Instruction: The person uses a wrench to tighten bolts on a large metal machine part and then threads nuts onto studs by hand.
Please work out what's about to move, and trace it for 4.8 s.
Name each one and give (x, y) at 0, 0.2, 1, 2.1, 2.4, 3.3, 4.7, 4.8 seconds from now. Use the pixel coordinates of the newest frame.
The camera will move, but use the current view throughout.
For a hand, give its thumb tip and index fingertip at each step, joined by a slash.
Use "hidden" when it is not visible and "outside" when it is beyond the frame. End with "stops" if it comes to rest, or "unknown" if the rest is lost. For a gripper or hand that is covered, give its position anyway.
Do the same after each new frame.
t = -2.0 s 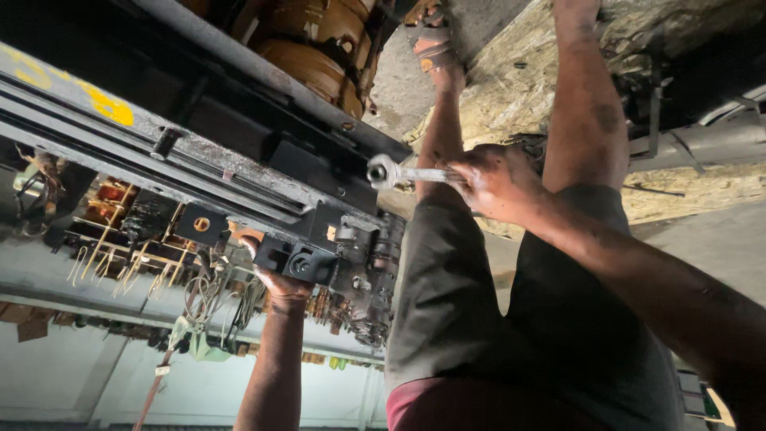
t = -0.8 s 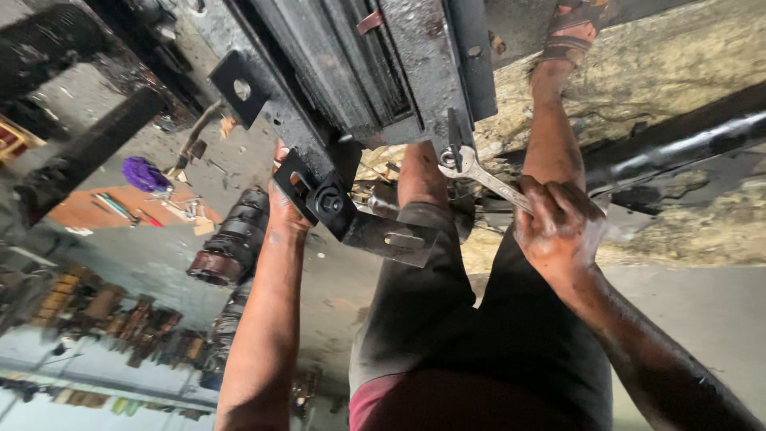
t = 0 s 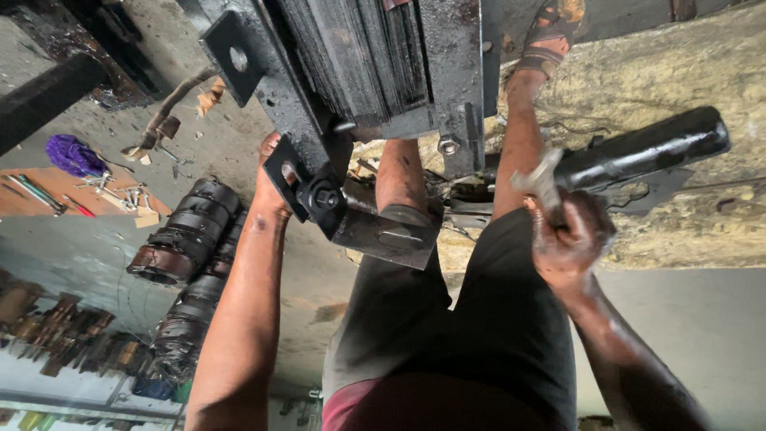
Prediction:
large silver open-ended wrench: (545, 186) (533, 106) (461, 63) stops
washer and short bolt bunch: hidden hidden (265, 143) (258, 132) (256, 130) (250, 133) stops
small steel hex nut: hidden hidden hidden (380, 179) (389, 148) (389, 145) hidden hidden
left hand: (292, 132)/(307, 131) (307, 135)/(315, 129) (290, 136)/(291, 126) (278, 119)/(287, 111) (276, 118)/(284, 110) (270, 131)/(262, 117) stops
right hand: (528, 198)/(549, 199) (543, 161)/(557, 128) (506, 92)/(517, 73) (390, 176)/(398, 144) (386, 162)/(392, 146) (396, 133)/(388, 157) (384, 142)/(389, 157) (388, 140)/(389, 157)

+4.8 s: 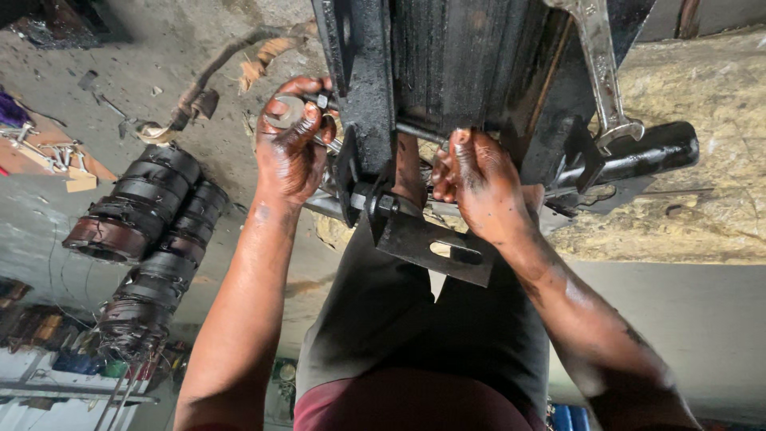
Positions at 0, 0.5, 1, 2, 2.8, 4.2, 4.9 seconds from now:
second steel open-ended wrench: (323, 142) (325, 142) (325, 139) (328, 142) hidden (301, 131) (325, 140)
washer and short bolt bunch: (287, 110) (291, 110) (291, 110) (295, 113) (298, 114) (314, 110) (300, 114)
left hand: (316, 109)/(309, 90) (320, 109)/(312, 90) (316, 109)/(304, 91) (324, 112)/(318, 89) (329, 113)/(325, 88) (298, 98)/(324, 81) (318, 99)/(326, 93)
right hand: (458, 136)/(447, 153) (458, 138)/(447, 148) (435, 172)/(445, 164) (424, 177)/(437, 170) (425, 177)/(440, 168) (451, 153)/(451, 149) (473, 138)/(450, 165)

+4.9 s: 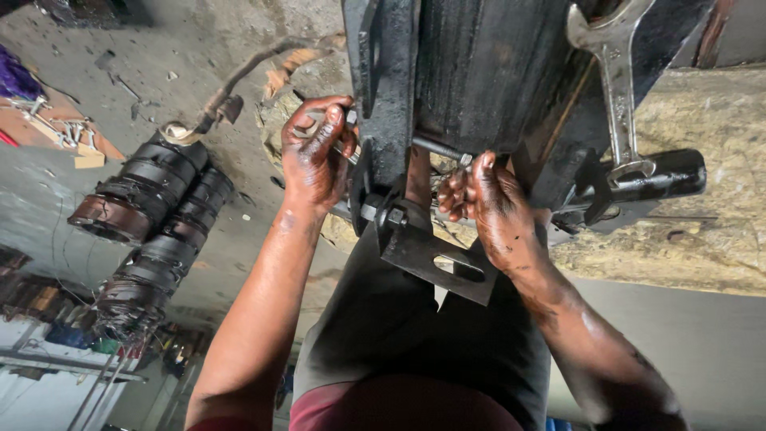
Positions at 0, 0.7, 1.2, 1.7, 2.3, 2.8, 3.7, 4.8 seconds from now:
large silver open-ended wrench: (618, 96) (618, 96) (661, 141) outside outside hidden hidden hidden
second steel open-ended wrench: (339, 150) hidden hidden hidden outside (602, 354) hidden hidden
dark threaded stud: (439, 147) (427, 137) hidden hidden hidden hidden hidden hidden
left hand: (335, 109)/(343, 104) (342, 138)/(345, 113) (332, 186)/(329, 180) (386, 348)/(391, 344) outside/(485, 425) (689, 364)/(622, 357) unknown
right hand: (484, 159)/(459, 183) (634, 213)/(684, 183) (685, 213)/(692, 207) outside outside outside unknown

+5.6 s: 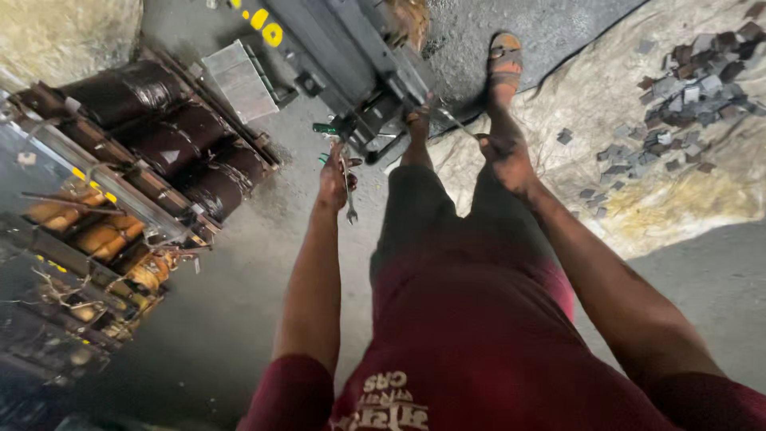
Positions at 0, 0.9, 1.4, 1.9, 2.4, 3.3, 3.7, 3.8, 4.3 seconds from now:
large silver open-ended wrench: (461, 127) (436, 97) (441, 85) (434, 85) (438, 95) (436, 92) (438, 84) (436, 86) (437, 93)
left hand: (331, 151)/(340, 145) (353, 145)/(352, 140) (333, 168)/(339, 162) (351, 164)/(348, 161) (337, 171)/(340, 170) (343, 170)/(344, 170) (352, 172)/(340, 166) (352, 174)/(340, 168) (343, 172)/(331, 169)
right hand: (480, 146)/(480, 142) (449, 109)/(443, 94) (455, 99)/(447, 81) (452, 106)/(443, 90) (450, 108)/(446, 83) (450, 100)/(456, 108) (453, 100)/(451, 81) (449, 101)/(447, 79) (447, 105)/(441, 88)

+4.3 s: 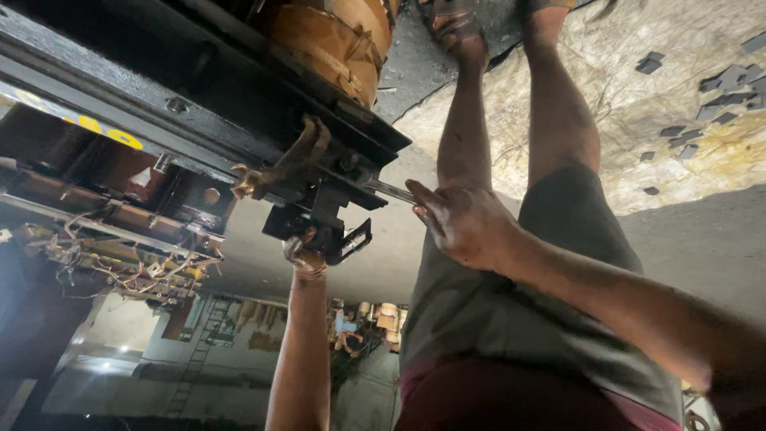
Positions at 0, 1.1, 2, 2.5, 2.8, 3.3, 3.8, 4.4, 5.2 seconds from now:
large silver open-ended wrench: (399, 194) (400, 175) (396, 158) (442, 175) (436, 175) (377, 194) (354, 138) (340, 100) (312, 117)
second steel open-ended wrench: hidden hidden hidden hidden hidden (344, 216) (375, 178) (359, 181) (374, 183)
washer and short bolt bunch: hidden hidden hidden hidden hidden hidden (372, 174) (357, 179) (377, 177)
left hand: (306, 241)/(294, 230) (306, 234)/(295, 226) (296, 232)/(298, 221) (294, 227)/(291, 217) (312, 215)/(308, 203) (341, 210)/(341, 204) (372, 176)/(371, 172) (356, 179)/(356, 174) (373, 178)/(375, 174)
right hand: (416, 216)/(405, 181) (419, 192)/(411, 169) (427, 170)/(425, 157) (458, 189)/(469, 182) (447, 181)/(461, 181) (414, 181)/(423, 178) (383, 119)/(381, 116) (363, 67)/(365, 61) (368, 193)/(367, 189)

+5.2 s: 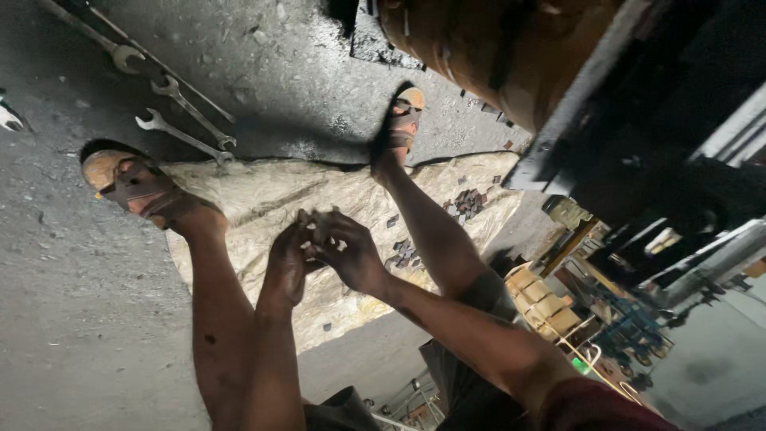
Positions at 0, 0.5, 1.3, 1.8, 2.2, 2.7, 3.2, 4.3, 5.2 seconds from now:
second steel open-ended wrench: (318, 233) (469, 316) (680, 210) (695, 201) (667, 203) (606, 138) (763, 142) hidden (631, 196)
washer and short bolt bunch: (306, 227) hidden hidden (729, 247) (728, 249) (724, 261) (696, 249) (709, 242) (742, 229)
left hand: (289, 228)/(298, 220) (459, 269)/(455, 252) (727, 189)/(703, 180) (682, 199)/(638, 183) (695, 237)/(640, 199) (701, 282)/(662, 198) (698, 252)/(615, 188) (688, 245)/(633, 193) (696, 235)/(661, 185)
right hand: (310, 249)/(313, 241) (479, 336)/(458, 323) (680, 237)/(674, 210) (681, 227)/(697, 194) (655, 233)/(667, 199) (621, 96)/(606, 77) (763, 138)/(746, 107) unknown

